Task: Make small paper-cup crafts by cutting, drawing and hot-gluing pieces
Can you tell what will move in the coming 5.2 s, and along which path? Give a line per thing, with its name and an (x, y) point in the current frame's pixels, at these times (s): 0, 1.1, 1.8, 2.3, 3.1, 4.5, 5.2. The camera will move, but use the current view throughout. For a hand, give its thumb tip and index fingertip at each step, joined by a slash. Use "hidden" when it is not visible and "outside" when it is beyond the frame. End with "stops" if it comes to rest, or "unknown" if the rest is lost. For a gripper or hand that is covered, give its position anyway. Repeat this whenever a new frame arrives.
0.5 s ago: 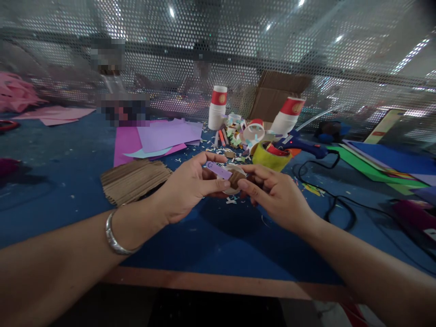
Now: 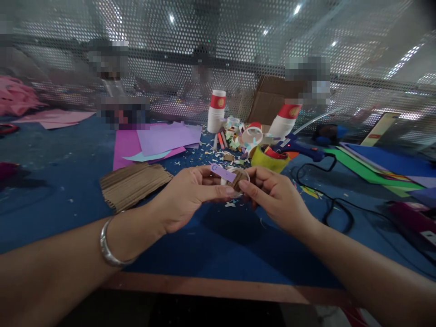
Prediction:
paper-cup craft with purple strip and cardboard: (233, 179) (212, 152) (197, 145) (205, 152) (221, 165) (205, 157) (205, 158)
round white paper-cup bottom: hidden (187, 189) (183, 191) (214, 206) (216, 200) (209, 192) (213, 191)
left hand: (240, 190)/(235, 177) (214, 158)/(213, 151) (202, 150)/(194, 147) (209, 157)/(207, 154) (222, 169)/(220, 161) (209, 156)/(207, 157) (210, 158)/(207, 158)
right hand: (237, 181)/(235, 182) (243, 174)/(240, 181) (190, 199)/(187, 201) (220, 200)/(228, 208) (225, 171)/(237, 185) (210, 204)/(217, 193) (216, 201)/(218, 191)

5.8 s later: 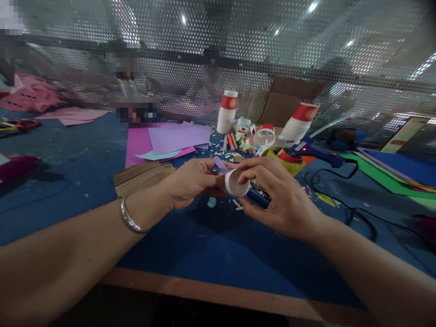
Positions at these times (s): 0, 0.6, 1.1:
left hand: (241, 185)/(239, 171) (239, 186)/(240, 176) (234, 193)/(240, 169)
right hand: (245, 194)/(242, 188) (246, 197)/(243, 191) (242, 193)/(237, 178)

